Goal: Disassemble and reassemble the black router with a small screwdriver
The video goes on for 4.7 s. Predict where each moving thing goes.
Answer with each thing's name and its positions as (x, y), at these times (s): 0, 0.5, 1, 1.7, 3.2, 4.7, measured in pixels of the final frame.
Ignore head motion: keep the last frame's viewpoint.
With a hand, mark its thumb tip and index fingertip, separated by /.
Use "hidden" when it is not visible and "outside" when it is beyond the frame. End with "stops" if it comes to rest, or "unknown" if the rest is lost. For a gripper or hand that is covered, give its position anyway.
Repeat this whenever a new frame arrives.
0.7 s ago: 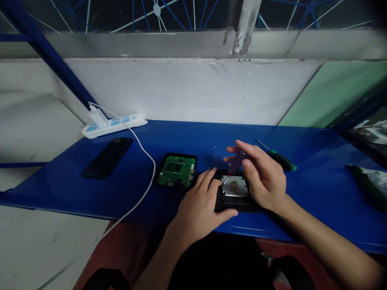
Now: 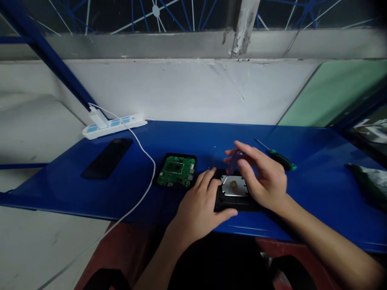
black router cover with metal plate: (235, 189) (234, 189) (235, 190) (234, 189) (234, 189) (250, 186)
right hand: (240, 166)/(236, 143) (240, 168)/(234, 148) (235, 169)/(236, 148) (230, 171)/(234, 153) (233, 168)/(230, 151) (243, 151)/(246, 146)

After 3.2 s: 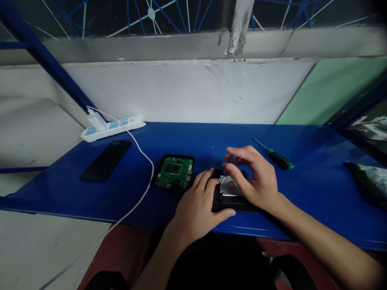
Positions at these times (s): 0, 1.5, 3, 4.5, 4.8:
small red-purple screwdriver: (229, 164) hidden hidden (255, 152) (255, 152)
green circuit board: (175, 172) (175, 172) (211, 185) (219, 180) (219, 179)
black router shell: (175, 174) (175, 174) (210, 186) (216, 183) (216, 183)
black router cover with metal plate: (232, 189) (248, 185) stops
left hand: (230, 211)/(222, 184) (229, 210)/(221, 182) (211, 215)/(211, 164) (213, 206)/(208, 158) (212, 207)/(208, 158)
right hand: (229, 168)/(226, 151) (241, 150)/(244, 145) (242, 147)/(243, 140) (237, 210)/(233, 180) (236, 208)/(233, 178)

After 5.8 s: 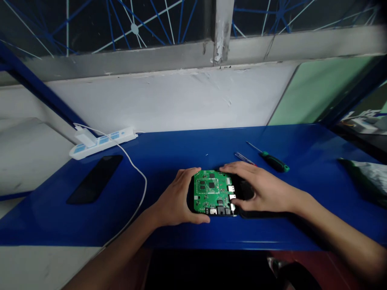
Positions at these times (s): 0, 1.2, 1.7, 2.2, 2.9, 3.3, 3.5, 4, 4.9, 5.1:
green circuit board: (213, 193) (218, 180) (219, 172) (219, 174) (220, 174) (219, 171) (220, 173) (216, 173) (220, 164) (222, 164)
left hand: (207, 223)/(203, 169) (208, 203)/(210, 151) (211, 192)/(208, 150) (211, 194)/(203, 152) (211, 195)/(207, 153) (215, 192)/(216, 152) (215, 190)/(221, 154) (218, 199)/(206, 148) (218, 188)/(196, 140) (215, 185)/(198, 141)
right hand: (237, 200)/(220, 173) (239, 191)/(233, 153) (232, 197)/(229, 150) (232, 196)/(233, 151) (232, 197)/(233, 151) (228, 193)/(231, 148) (226, 194)/(229, 149) (227, 212)/(234, 144) (229, 187)/(236, 140) (230, 187)/(236, 141)

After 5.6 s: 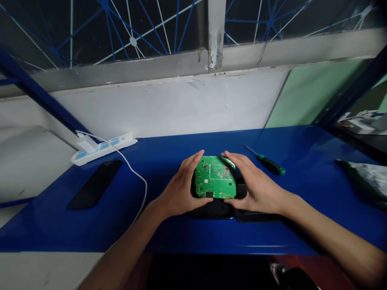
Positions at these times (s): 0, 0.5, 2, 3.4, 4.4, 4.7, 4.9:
green circuit board: (215, 177) (215, 178) (215, 182) (209, 184) (214, 172) (215, 175) (214, 176)
left hand: (210, 198)/(203, 153) (210, 198)/(205, 159) (215, 197)/(219, 165) (219, 225)/(198, 157) (210, 193)/(197, 153) (211, 197)/(200, 153) (212, 198)/(201, 154)
right hand: (228, 199)/(225, 154) (228, 198)/(227, 152) (223, 201)/(218, 158) (218, 219)/(220, 154) (228, 196)/(232, 145) (231, 199)/(233, 147) (231, 199)/(234, 147)

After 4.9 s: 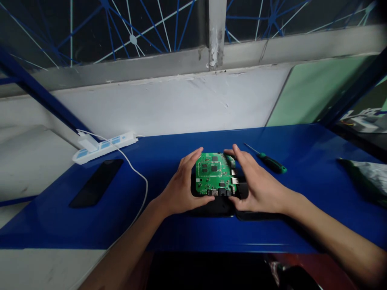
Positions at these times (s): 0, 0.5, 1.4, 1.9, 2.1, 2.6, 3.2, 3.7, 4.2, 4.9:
green circuit board: (215, 174) (212, 175) (209, 176) (211, 180) (211, 180) (212, 187) (211, 193) (209, 196) stops
left hand: (212, 197)/(202, 152) (212, 195)/(205, 156) (210, 198)/(200, 155) (208, 201)/(204, 159) (210, 204)/(203, 159) (207, 226)/(193, 167) (202, 222)/(198, 171) (203, 225)/(199, 175) (205, 225)/(202, 189) (207, 227)/(203, 190)
right hand: (232, 197)/(235, 145) (229, 198)/(233, 149) (235, 188)/(229, 148) (233, 190)/(226, 151) (234, 191)/(229, 148) (233, 197)/(226, 152) (234, 203)/(220, 160) (231, 204)/(217, 164) (230, 201)/(217, 166) (232, 191)/(225, 160)

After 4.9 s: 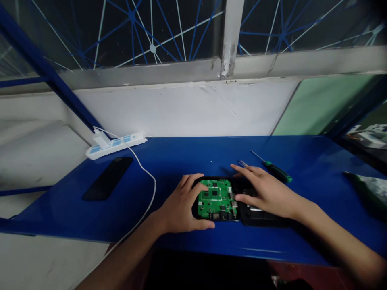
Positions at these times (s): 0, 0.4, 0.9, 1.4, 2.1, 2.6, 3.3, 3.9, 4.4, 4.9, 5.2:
green circuit board: (216, 200) (216, 199) (216, 200) (215, 201) (209, 211) (217, 213) stops
black router shell: (215, 201) (215, 200) (215, 201) (214, 202) (209, 212) (218, 217) stops
black router cover with metal plate: (259, 205) (259, 205) (259, 205) (257, 193) (221, 184) (223, 183) (218, 182) stops
left hand: (212, 230)/(209, 193) (215, 233)/(209, 192) (215, 230)/(209, 192) (216, 231)/(209, 192) (217, 232)/(210, 186) (214, 213)/(205, 164) (216, 207)/(212, 168) (215, 207)/(210, 170) (214, 206)/(211, 169) (213, 205)/(213, 169) (218, 202)/(226, 166)
right hand: (238, 196)/(231, 165) (257, 208)/(243, 171) (275, 234)/(255, 181) (270, 210)/(261, 166) (232, 205)/(233, 155) (230, 208)/(231, 156) (226, 209)/(229, 156) (226, 208)/(231, 154) (226, 208)/(232, 155) (225, 208)/(231, 156) (223, 207)/(231, 156)

